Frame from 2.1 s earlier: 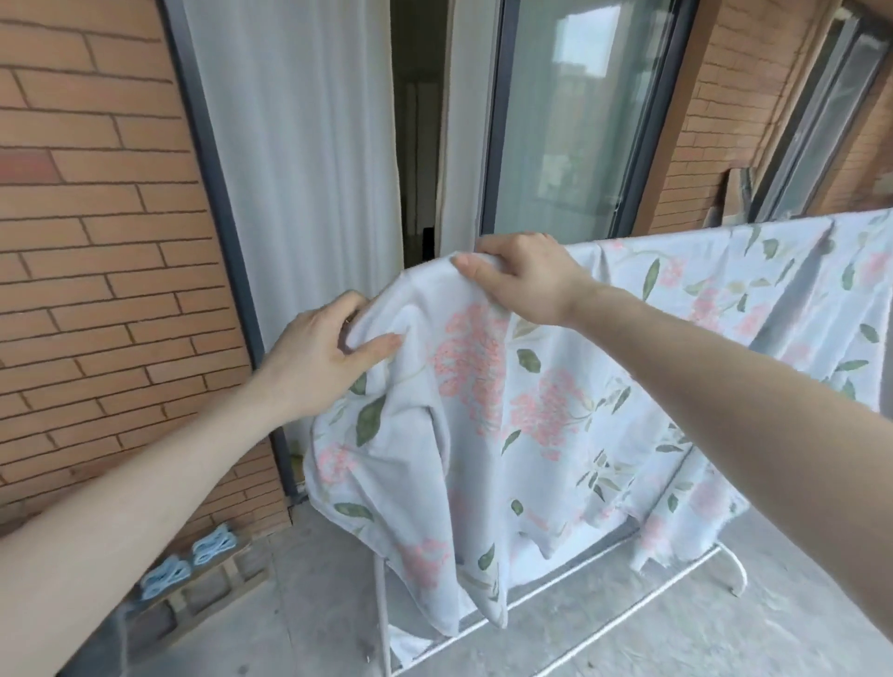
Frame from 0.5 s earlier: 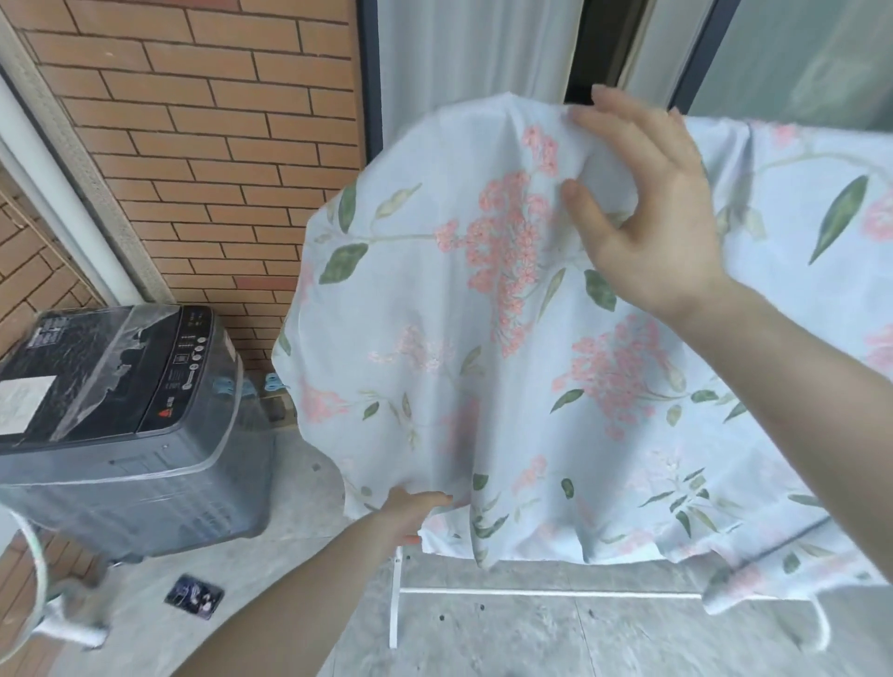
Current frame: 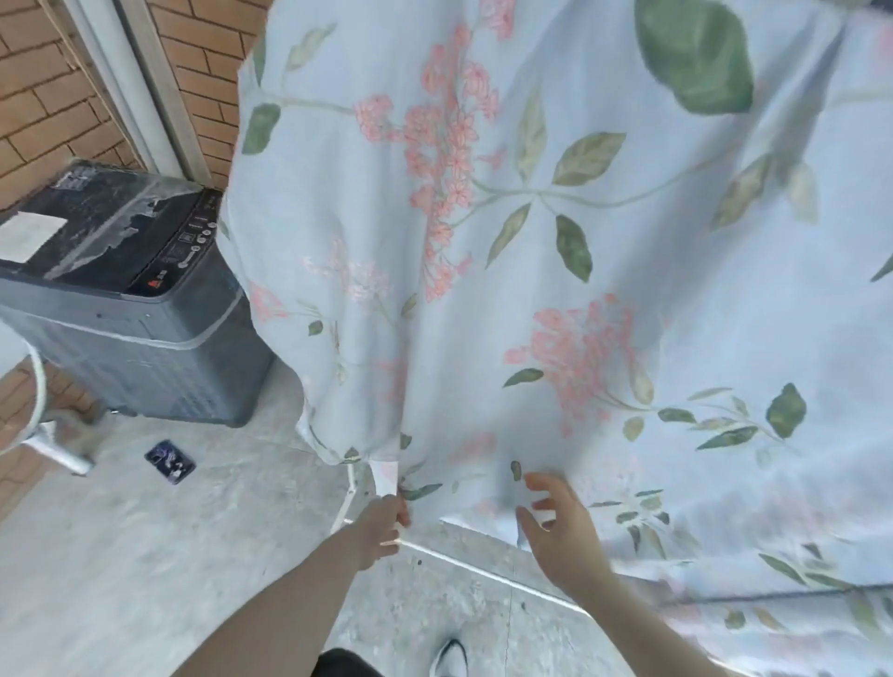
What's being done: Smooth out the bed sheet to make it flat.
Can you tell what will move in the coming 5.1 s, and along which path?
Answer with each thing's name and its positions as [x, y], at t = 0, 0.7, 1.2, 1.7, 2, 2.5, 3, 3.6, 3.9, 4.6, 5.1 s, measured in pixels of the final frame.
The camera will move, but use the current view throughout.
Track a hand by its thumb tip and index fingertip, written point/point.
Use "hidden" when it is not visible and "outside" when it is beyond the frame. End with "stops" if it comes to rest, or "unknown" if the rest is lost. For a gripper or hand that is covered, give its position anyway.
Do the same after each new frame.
pale blue floral bed sheet: [614, 307] [506, 309] [460, 319] [453, 335] [444, 345] [443, 383] [450, 389] [579, 367] stops
left hand: [406, 516]/[406, 512] [390, 488]/[372, 486] [365, 437]/[352, 443] [348, 434]/[351, 436] [340, 448]/[343, 459] [335, 463]/[337, 484] [326, 460]/[321, 473] [405, 573]/[408, 555] [465, 617]/[466, 595] [710, 641]/[696, 617] outside/[770, 654]
right hand: [518, 504]/[518, 475] [457, 498]/[475, 498] [449, 476]/[448, 483] [453, 484]/[449, 493] [449, 500]/[446, 505] [453, 519]/[451, 523] [455, 517]/[454, 528] [477, 566]/[482, 548] [549, 613]/[555, 586] [773, 663]/[769, 639] outside

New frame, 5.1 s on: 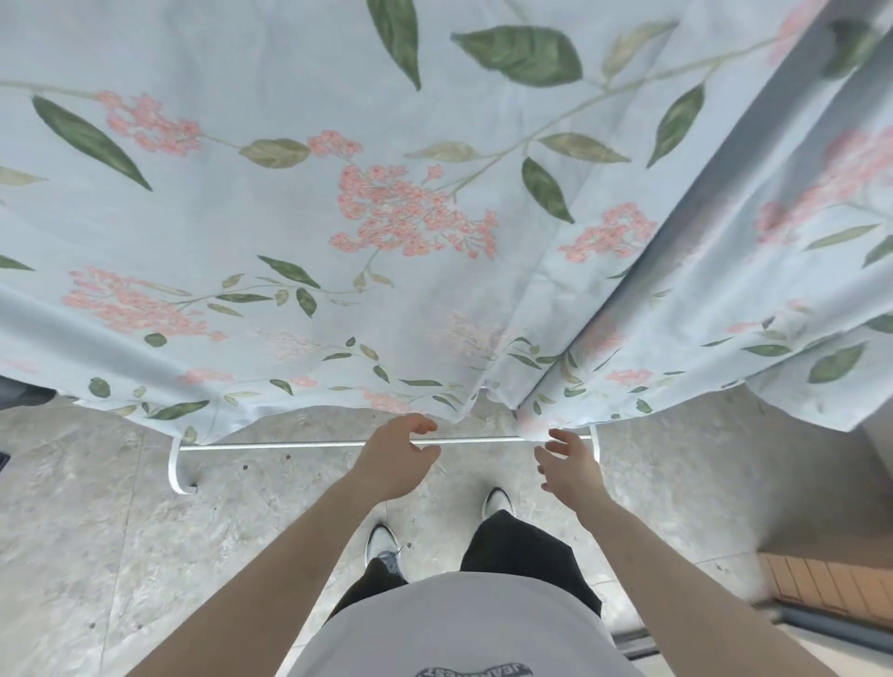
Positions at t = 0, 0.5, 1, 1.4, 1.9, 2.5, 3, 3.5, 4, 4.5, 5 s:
pale blue floral bed sheet: [419, 209] [419, 209] [621, 215] [643, 227] [630, 230] [710, 209] [742, 219] [758, 206] [791, 187] [759, 193] [357, 197]
left hand: [434, 443]/[435, 425] [542, 407]/[534, 389] [658, 368]/[635, 328] [721, 372]/[717, 330] [706, 395]/[727, 358] [761, 402]/[777, 382] [824, 388]/[837, 372] outside/[880, 312] outside outside outside
right hand: [537, 450]/[546, 436] [628, 433]/[632, 419] [714, 427]/[718, 413] [709, 441]/[714, 421] [691, 371]/[685, 377] [779, 400]/[774, 398] [890, 315]/[888, 314] outside outside outside/[885, 194] [829, 375]/[813, 357]

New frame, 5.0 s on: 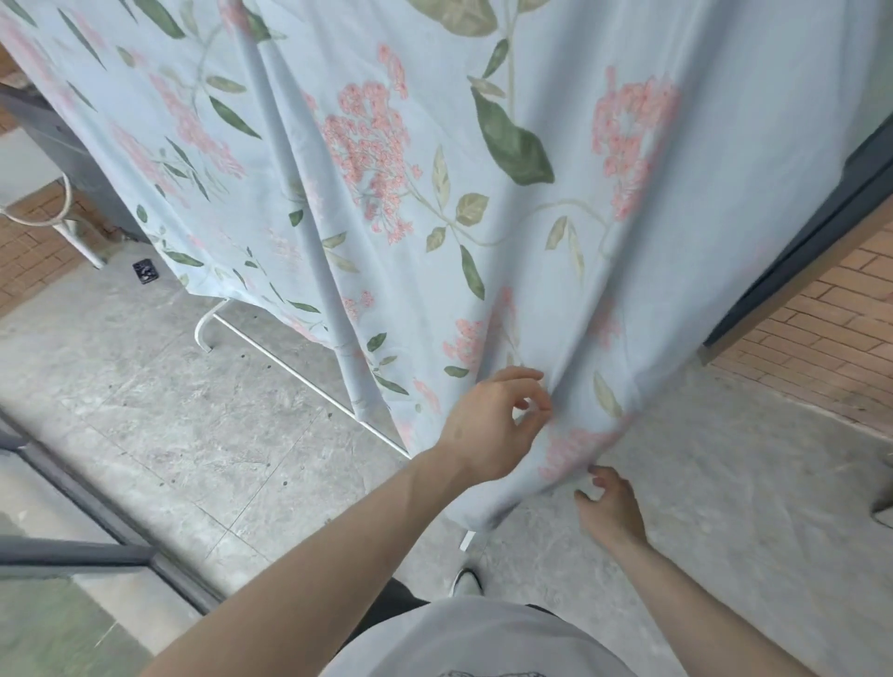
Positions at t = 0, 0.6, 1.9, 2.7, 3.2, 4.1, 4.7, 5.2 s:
pale blue floral bed sheet: [405, 202] [405, 202] [405, 202] [405, 202] [405, 202] [330, 254] [320, 255] [312, 261]
left hand: [544, 411]/[547, 416] [276, 404]/[275, 402] [107, 285]/[109, 282] [96, 271]/[102, 270] [165, 282]/[171, 281] [269, 306]/[273, 310] [261, 310]/[263, 316] [266, 311]/[258, 319]
right hand: [580, 492]/[590, 472] [368, 437]/[376, 418] [198, 295]/[220, 293] [180, 288]/[206, 298] [219, 297]/[239, 310] [297, 318]/[309, 333] [285, 320]/[290, 325] [289, 333]/[281, 337]

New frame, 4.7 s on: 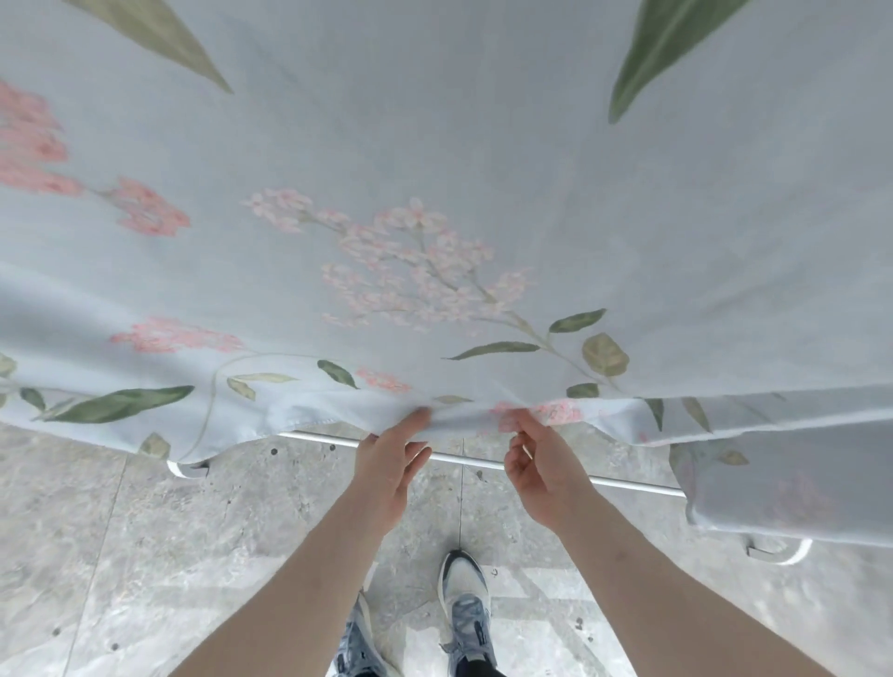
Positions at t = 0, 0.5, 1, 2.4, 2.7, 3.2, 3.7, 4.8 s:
pale blue floral bed sheet: [474, 223] [444, 243] [419, 254] hidden hidden hidden hidden hidden
left hand: [429, 413]/[416, 414] [411, 401]/[404, 424] [407, 397]/[401, 426] unknown
right hand: [506, 413]/[509, 415] [504, 429]/[494, 447] [487, 430]/[483, 442] unknown

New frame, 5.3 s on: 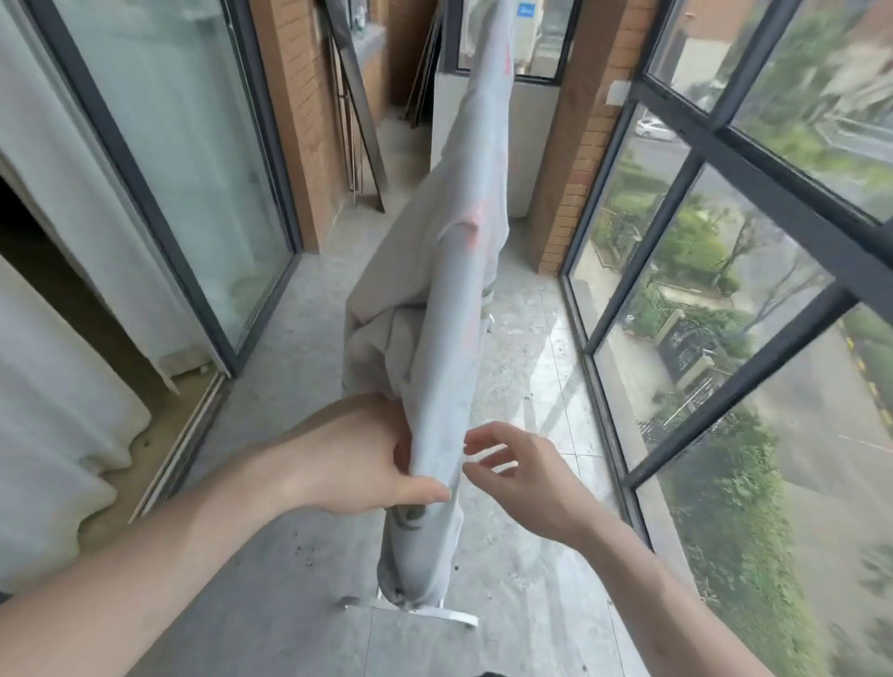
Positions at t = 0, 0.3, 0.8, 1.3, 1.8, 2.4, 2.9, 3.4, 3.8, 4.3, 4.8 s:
pale blue floral bed sheet: [440, 293] [454, 288] [478, 260] [472, 215] [456, 209] [370, 198] [418, 221] [417, 226] [372, 200] [328, 189] [320, 241]
left hand: [454, 484]/[416, 468] [444, 506]/[411, 477] [362, 422]/[382, 413] [355, 301]/[363, 271] [347, 326]/[360, 277] [260, 317]/[255, 308] [315, 352]/[320, 335] [337, 383]/[353, 349] [265, 269]/[252, 271] [187, 487]/[183, 512] [412, 124]/[470, 92]
right hand: [468, 462]/[463, 443] [488, 459]/[482, 444] [489, 330]/[469, 331] [373, 380]/[415, 376] [386, 369]/[383, 357] [390, 524]/[374, 496] [205, 370]/[316, 443] [297, 443]/[318, 468] [430, 563]/[432, 557] [182, 600]/[215, 509] outside

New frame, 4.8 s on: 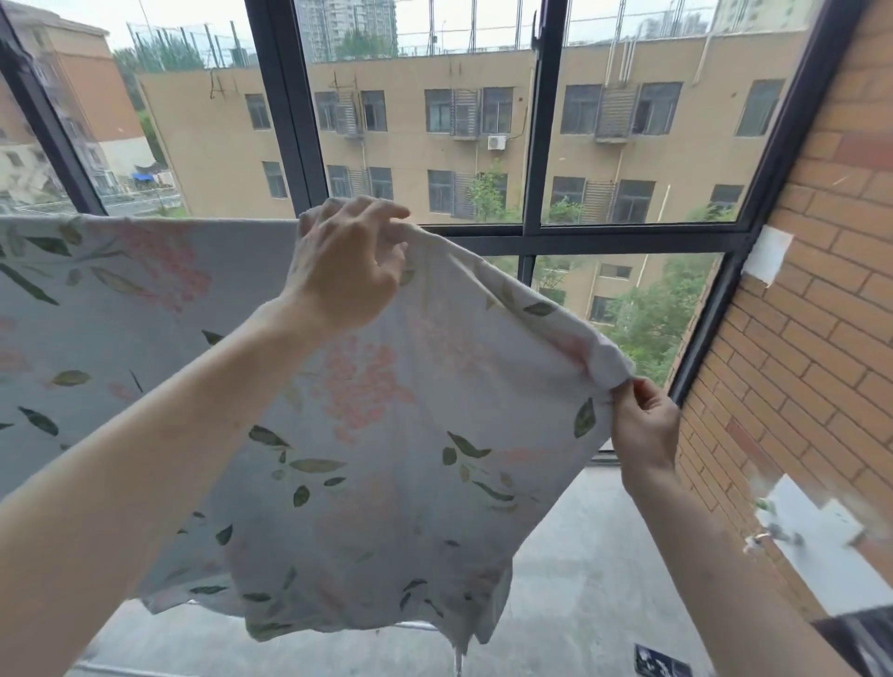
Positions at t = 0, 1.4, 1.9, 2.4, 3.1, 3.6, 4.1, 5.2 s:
pale blue floral bed sheet: [293, 433] [241, 419] [230, 409] [223, 413] [214, 423] [222, 418] [217, 410] [124, 303]
left hand: [399, 242]/[406, 214] [283, 184]/[283, 195] [290, 200]/[284, 240] [280, 198]/[282, 232] [280, 198]/[281, 224] [293, 195]/[292, 219] [296, 214]/[294, 208] outside
right hand: [620, 367]/[606, 386] [453, 218]/[449, 226] [475, 287]/[467, 285] [474, 261]/[464, 267] [410, 246]/[393, 231] [411, 227]/[392, 200] [424, 240]/[416, 201] [25, 390]/outside

